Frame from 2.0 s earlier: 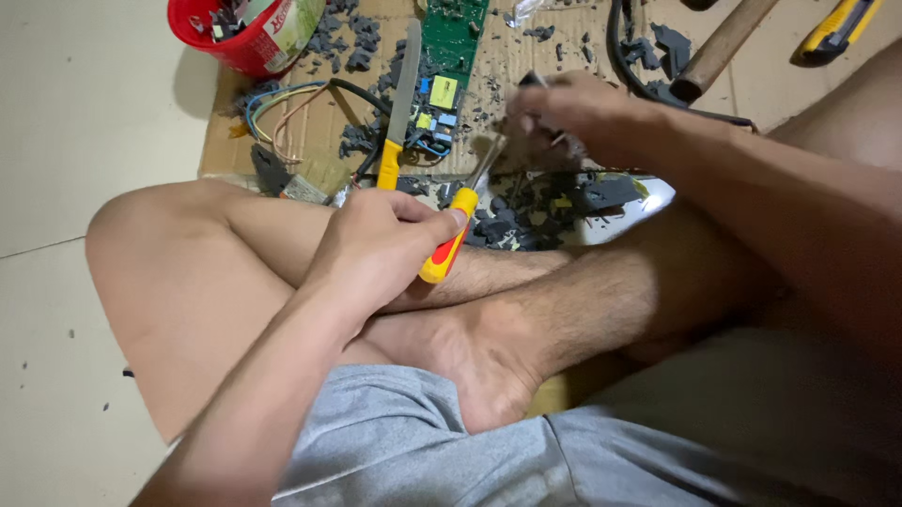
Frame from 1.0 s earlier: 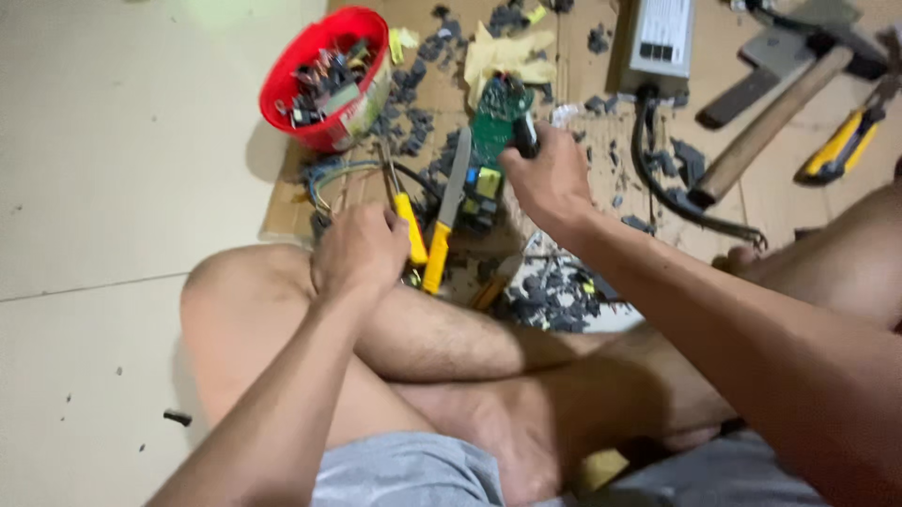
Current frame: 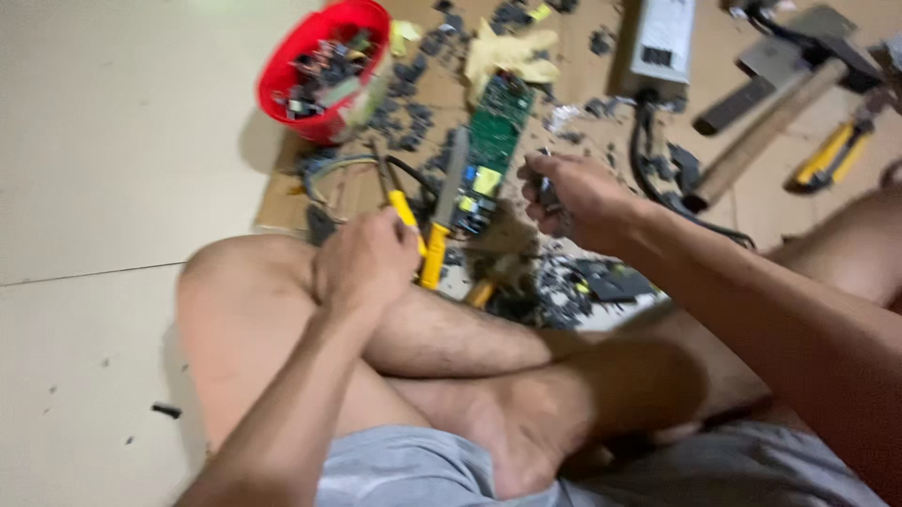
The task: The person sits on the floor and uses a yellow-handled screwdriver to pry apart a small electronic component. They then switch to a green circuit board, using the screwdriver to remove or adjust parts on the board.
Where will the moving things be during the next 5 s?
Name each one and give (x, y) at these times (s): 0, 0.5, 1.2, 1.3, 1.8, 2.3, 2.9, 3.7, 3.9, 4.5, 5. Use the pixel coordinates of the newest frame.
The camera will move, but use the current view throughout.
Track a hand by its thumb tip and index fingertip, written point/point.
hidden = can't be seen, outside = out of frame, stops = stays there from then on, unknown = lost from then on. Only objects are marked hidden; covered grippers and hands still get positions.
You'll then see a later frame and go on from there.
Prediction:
small orange-handled screwdriver: (486, 289) (486, 289) (486, 289) (486, 289) (486, 289) (486, 289) (504, 229) (537, 235) (530, 237) (509, 242) (520, 246)
metal heat sink strip with components: (547, 190) (567, 219) (554, 231) (552, 231) (561, 239) (567, 231) (568, 218) (552, 230) (544, 231) stops
small black chip: hidden (564, 197) (543, 203) (543, 203) (548, 211) (558, 204) (559, 202) (545, 215) stops
left hand: (403, 226)/(399, 236) (439, 229)/(431, 233) (402, 200)/(383, 209) (394, 198)/(389, 220) (394, 201)/(384, 217) (443, 215)/(431, 218) (513, 255)/(498, 245) (536, 249)/(534, 255) (537, 242)/(531, 250) (518, 242)/(519, 242) (527, 247)/(527, 246)
right hand: (536, 156)/(527, 176) (561, 207)/(542, 220) (562, 193)/(520, 218) (561, 196)/(523, 218) (547, 216)/(530, 226) (558, 204)/(541, 224) (572, 212)/(590, 203) (553, 227)/(544, 248) (541, 244)/(539, 258) (560, 228)/(548, 243) (556, 228)/(543, 242)

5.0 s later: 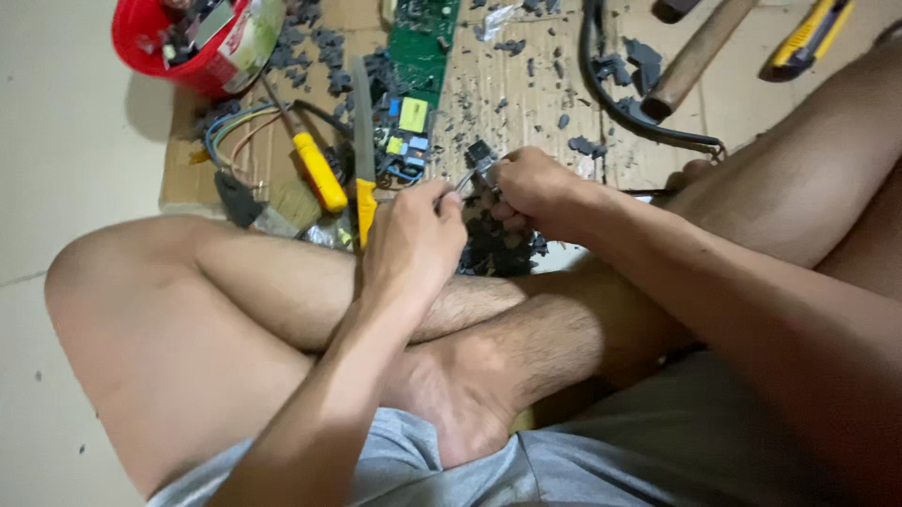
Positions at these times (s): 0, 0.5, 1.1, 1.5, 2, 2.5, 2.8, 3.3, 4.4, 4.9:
small orange-handled screwdriver: (445, 199) (447, 198) (470, 178) (468, 167) (474, 175) (476, 174) (469, 167) (464, 185) (428, 192) (404, 174)
metal heat sink strip with components: (489, 169) (487, 170) (486, 163) (481, 163) (491, 163) (490, 161) (487, 164) (508, 135) hidden hidden
small black chip: (478, 151) (476, 151) (475, 146) (467, 146) (479, 147) (478, 146) (475, 149) (455, 154) (473, 124) (471, 134)
left hand: (450, 198)/(458, 197) (451, 198)/(457, 193) (470, 194)/(477, 193) (462, 210)/(466, 194) (461, 207)/(466, 188) (467, 219)/(476, 181) (451, 217)/(464, 177) (455, 198)/(456, 187) (433, 189)/(428, 187) (403, 175)/(410, 180)
right hand: (499, 171)/(491, 188) (499, 170)/(486, 191) (490, 176)/(485, 197) (497, 167)/(484, 185) (486, 175)/(487, 189) (491, 171)/(504, 179) (486, 172)/(498, 179) (497, 161)/(505, 165) (493, 122)/(483, 132) (487, 137)/(482, 145)

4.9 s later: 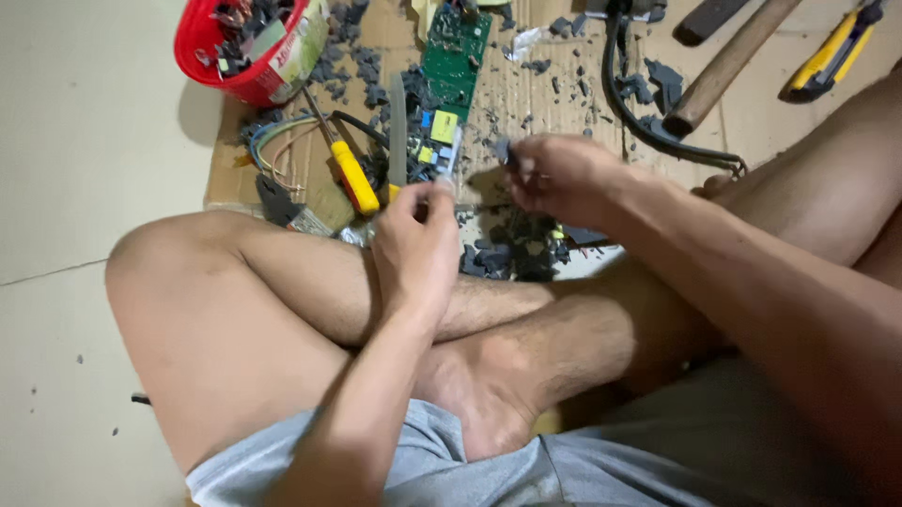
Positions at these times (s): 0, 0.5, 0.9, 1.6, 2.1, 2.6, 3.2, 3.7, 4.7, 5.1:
small orange-handled screwdriver: (443, 183) (411, 192) (414, 198) (467, 206) (499, 201) stops
metal heat sink strip with components: hidden hidden (535, 159) (539, 176) (533, 180) stops
small black chip: (505, 149) (425, 100) hidden hidden hidden hidden hidden hidden hidden hidden
left hand: (444, 183)/(447, 189) (419, 185)/(430, 196) (424, 186)/(442, 209) (464, 206)/(460, 208) (496, 213)/(499, 198) (495, 220)/(501, 205) (491, 218)/(501, 207) (494, 226)/(497, 207) stops
right hand: (519, 153)/(514, 160) (427, 95)/(436, 115) (365, 12)/(373, 33) (538, 186)/(535, 178) (531, 178)/(529, 195) (532, 178)/(531, 199) (532, 178)/(533, 197) (531, 179)/(534, 193) (529, 179)/(528, 203) (527, 176)/(523, 206)

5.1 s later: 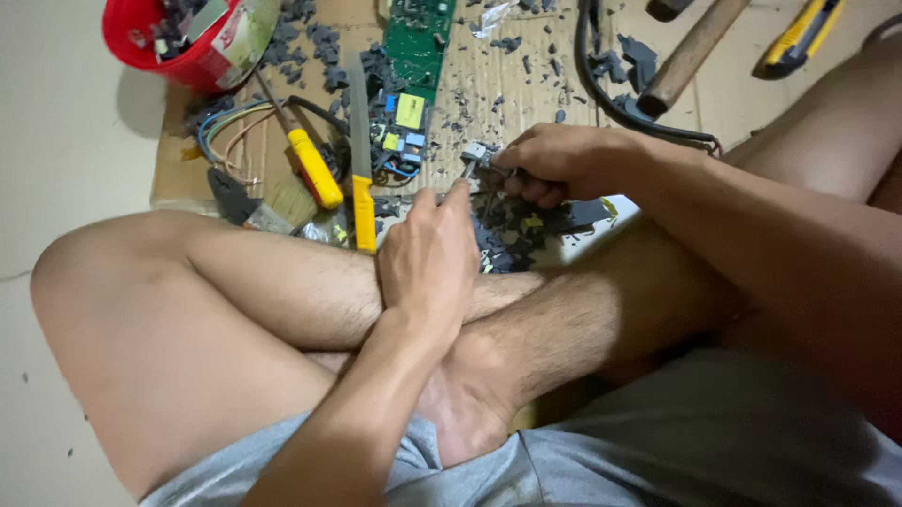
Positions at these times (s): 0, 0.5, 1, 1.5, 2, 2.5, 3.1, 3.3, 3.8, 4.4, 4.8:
small orange-handled screwdriver: (464, 177) (460, 174) (462, 177) (437, 176) (442, 174) (449, 178) (466, 180) (462, 180) (444, 199) (465, 176) (449, 191)
left hand: (459, 217)/(463, 187) (460, 191)/(462, 170) (458, 189)/(467, 170) (436, 191)/(437, 180) (442, 190)/(446, 175) (442, 183)/(452, 173) (469, 208)/(480, 196) (452, 193)/(462, 184) (451, 202)/(452, 188) (460, 184)/(469, 174) (458, 203)/(463, 184)
right hand: (494, 155)/(492, 187) (495, 145)/(498, 161) (491, 153)/(502, 169) (502, 154)/(515, 163) (495, 158)/(509, 168) (488, 153)/(497, 162) (488, 170)/(488, 183) (487, 171)/(482, 185) (485, 172)/(487, 178) (484, 169)/(483, 179) (489, 168)/(490, 180)

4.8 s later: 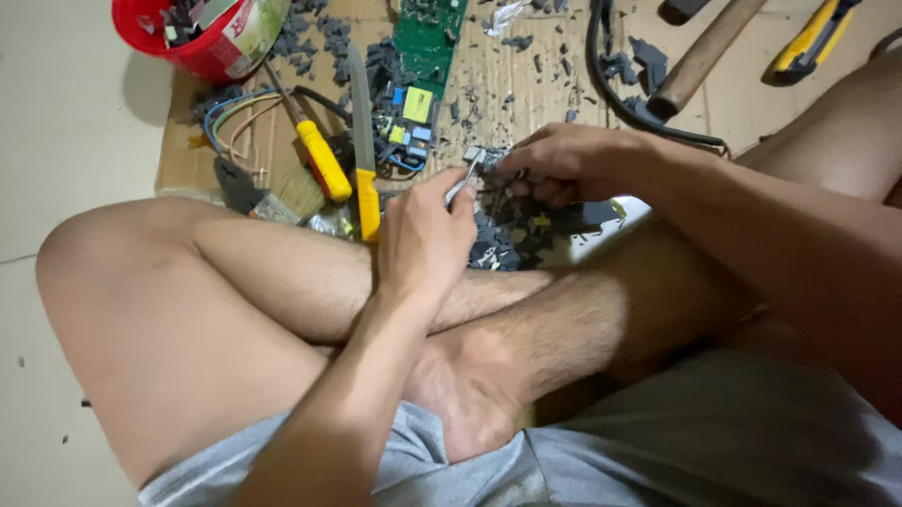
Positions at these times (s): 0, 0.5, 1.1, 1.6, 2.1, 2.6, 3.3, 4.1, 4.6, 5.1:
small orange-handled screwdriver: (458, 187) (471, 173) (475, 170) (465, 167) (475, 189) stops
yellow-handled knife: (364, 156) (364, 156) (364, 156) (364, 156) (370, 130) (484, 134) (449, 185) (454, 200) (453, 203) (447, 206)
metal heat sink strip with components: (496, 162) (495, 162) (495, 162) (501, 146) (527, 127) (513, 150) (490, 159) (487, 157) stops
left hand: (467, 200)/(471, 181) (462, 205)/(469, 183) (466, 192)/(473, 180) (461, 174)/(459, 170) (369, 142)/(366, 130) (484, 140)/(468, 107) (470, 164)/(449, 128) (477, 171)/(453, 129) (474, 176)/(448, 138) (456, 171)/(445, 147)
right hand: (497, 166)/(498, 178) (495, 167)/(496, 179) (496, 170)/(498, 179) (502, 155)/(502, 177) (517, 123)/(513, 135) (502, 126)/(498, 152) (488, 145)/(502, 175) (485, 158)/(511, 171) (484, 162)/(507, 190) (483, 160)/(493, 193)

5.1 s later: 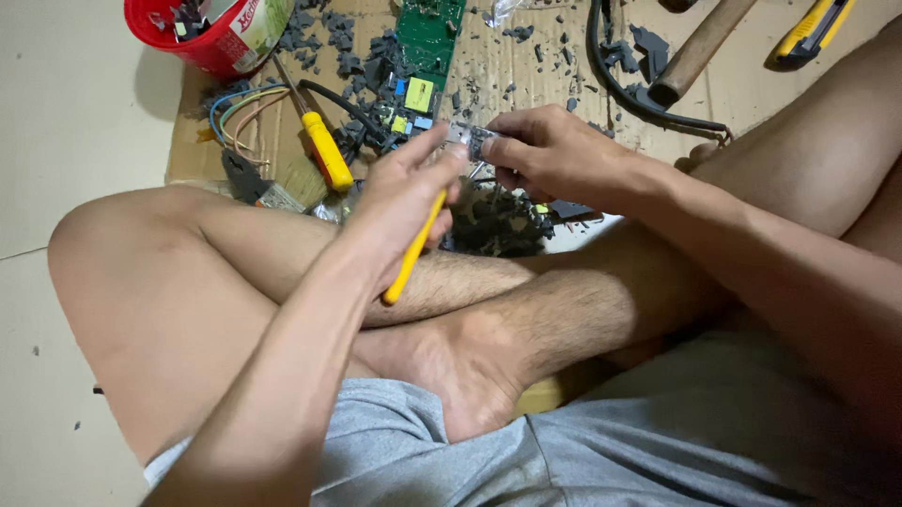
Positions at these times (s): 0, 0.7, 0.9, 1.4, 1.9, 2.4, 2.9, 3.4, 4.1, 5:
yellow-handled knife: (445, 186) (461, 175) (463, 170) (445, 167) (448, 167) (453, 176) (477, 122) (484, 151) (469, 148) (479, 138)
metal heat sink strip with components: (481, 142) (497, 131) (495, 133) (487, 130) (490, 125) (510, 108) (508, 108) (516, 131) (512, 135) (511, 121)
left hand: (456, 154)/(445, 133) (480, 164)/(451, 116) (479, 153)/(460, 121) (454, 137)/(454, 109) (467, 139)/(467, 118) (452, 123)/(480, 132) (482, 117)/(489, 111) (501, 143)/(502, 139) (485, 138)/(480, 137) (487, 121)/(454, 99)
right hand: (482, 144)/(493, 176) (499, 124)/(504, 131) (496, 137)/(497, 133) (485, 129)/(471, 128) (482, 129)/(482, 131) (514, 101)/(526, 111) (509, 110)/(509, 118) (498, 111)/(502, 140) (501, 139)/(505, 148) (506, 125)/(509, 130)

